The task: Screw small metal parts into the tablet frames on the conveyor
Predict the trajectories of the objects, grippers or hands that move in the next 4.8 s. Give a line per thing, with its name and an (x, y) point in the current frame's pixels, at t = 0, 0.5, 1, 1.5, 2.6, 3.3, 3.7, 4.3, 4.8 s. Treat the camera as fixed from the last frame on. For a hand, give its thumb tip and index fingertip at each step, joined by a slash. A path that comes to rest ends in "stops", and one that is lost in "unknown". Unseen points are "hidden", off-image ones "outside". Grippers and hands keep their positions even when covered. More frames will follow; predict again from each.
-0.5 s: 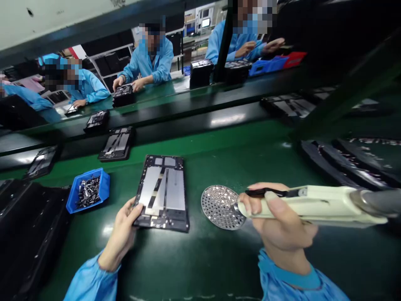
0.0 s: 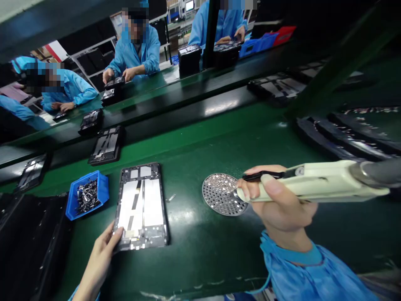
cream electric screwdriver: (310, 184) (311, 178) (303, 178) (192, 226) (207, 223) (251, 172) (250, 173) (165, 161) (123, 156)
black tablet frame with silver panels: (142, 207) (164, 206) stops
small thin metal part: (172, 197) (172, 197) (191, 193) (152, 193) (171, 200) (150, 188) (136, 174) (138, 175) (141, 175)
left hand: (123, 227)/(123, 221) (148, 206)/(143, 210) (185, 194)/(187, 189) (154, 191)/(158, 192) (174, 205)/(174, 207) (147, 187)/(148, 190) (132, 175)/(136, 174) (140, 173)/(138, 179) (141, 174)/(143, 178)
right hand: (260, 174)/(250, 173) (263, 168)/(251, 170) (258, 169)/(248, 172) (172, 229)/(172, 220) (194, 217)/(183, 201) (220, 168)/(222, 171) (219, 169)/(221, 173) (148, 161)/(155, 165) (110, 158)/(118, 164)

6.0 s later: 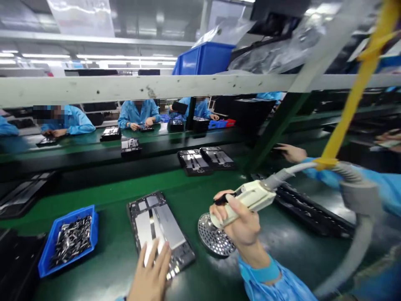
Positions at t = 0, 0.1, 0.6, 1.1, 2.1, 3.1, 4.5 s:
cream electric screwdriver: (246, 201) (245, 207) (241, 206) (244, 207) (242, 207) (206, 262) (247, 219)
black tablet frame with silver panels: (160, 232) (146, 198) (127, 173) (110, 179) stops
black tablet frame with silver panels: (194, 161) (194, 161) (194, 161) (188, 162) hidden (168, 247) (168, 247)
left hand: (160, 268)/(170, 250) (143, 221)/(152, 210) (156, 182)/(155, 175) (182, 168)/(174, 169) unknown
right hand: (227, 197)/(218, 200) (228, 199)/(221, 201) (222, 201)/(220, 205) (222, 201)/(223, 204) (221, 202)/(221, 205) (189, 268)/(181, 264) (225, 214)/(222, 217)

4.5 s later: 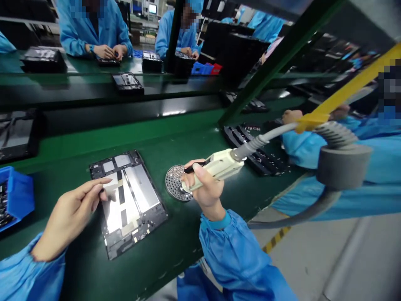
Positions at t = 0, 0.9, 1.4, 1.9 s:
cream electric screwdriver: (216, 168) (208, 167) (204, 157) (99, 127)
small thin metal part: (112, 183) (97, 174) (90, 164) (101, 164)
left hand: (104, 185)/(108, 183) (91, 179)/(91, 175) (87, 167)/(87, 169) (97, 165)/(100, 168)
right hand: (194, 165)/(189, 168) (184, 165)/(185, 169) (184, 152)/(176, 158) (69, 130)/(84, 141)

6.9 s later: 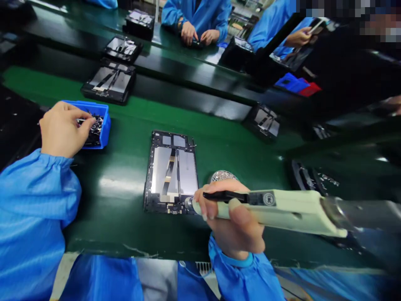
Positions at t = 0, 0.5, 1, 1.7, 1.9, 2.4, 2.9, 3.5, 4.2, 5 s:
cream electric screwdriver: (273, 210) (230, 205) (347, 226) (297, 190) (297, 190) (319, 183) (207, 98) (173, 98) (332, 161) (289, 185)
black tablet frame with silver panels: (172, 172) (172, 172) (172, 172) (172, 172) (172, 172) (172, 172) (172, 172) (172, 172) (177, 170) (158, 86)
small thin metal part: (97, 119) (181, 168) (194, 180) (173, 151) (171, 147) (154, 124) (157, 133) (158, 134) hidden hidden
left hand: (94, 115)/(85, 116) (174, 169)/(177, 174) (187, 180)/(192, 182) (172, 151)/(166, 150) (170, 148)/(165, 147) (151, 125)/(150, 128) (155, 132)/(155, 135) (154, 134)/(156, 137) (173, 178)/(181, 165) (160, 111)/(165, 101)
right hand: (238, 205)/(212, 195) (199, 206)/(185, 197) (305, 214)/(258, 189) (270, 177)/(254, 177) (272, 178)/(255, 178) (292, 169)/(263, 168) (182, 90)/(179, 105) (153, 91)/(156, 105) (304, 144)/(269, 147) (266, 168)/(253, 176)

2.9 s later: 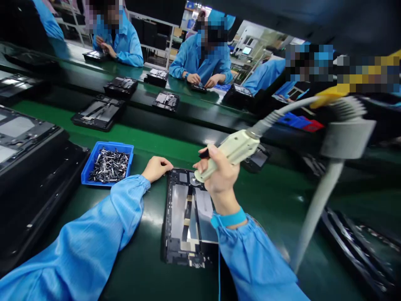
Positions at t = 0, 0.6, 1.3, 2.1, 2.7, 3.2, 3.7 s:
cream electric screwdriver: (231, 153) (196, 145) (374, 234) (328, 246) (330, 249) (332, 249) (317, 244)
black tablet frame with silver panels: (191, 217) (191, 217) (199, 214) (178, 129) (172, 129) stops
black tablet frame with silver panels: (257, 157) (257, 157) (257, 157) (257, 157) (224, 139) (224, 138) (197, 200)
left hand: (172, 167)/(172, 169) (170, 168)/(172, 170) (194, 221)/(201, 206) (176, 146)/(180, 137) (211, 140)/(200, 132) (214, 137)/(209, 134) (181, 220)/(165, 209)
right hand: (208, 145)/(203, 153) (179, 139)/(179, 149) (338, 213)/(299, 205) (298, 223)/(283, 228) (298, 227)/(288, 225) (295, 227)/(283, 225) (286, 223)/(277, 224)

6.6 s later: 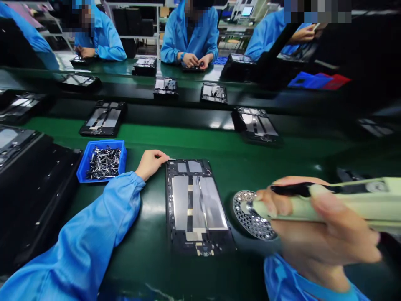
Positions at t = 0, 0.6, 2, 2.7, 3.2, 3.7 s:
cream electric screwdriver: (264, 175) (192, 130) (361, 212) (338, 206) (395, 233) (384, 228)
black tablet frame with silver panels: (197, 207) (197, 207) (179, 146) (162, 116) (151, 122) (151, 122)
black tablet frame with silver panels: (257, 125) (257, 125) (257, 125) (257, 125) (218, 119) hidden
left hand: (170, 156)/(166, 160) (170, 161)/(168, 164) (181, 174)/(190, 164) (171, 135)/(168, 128) (211, 123)/(200, 127) unknown

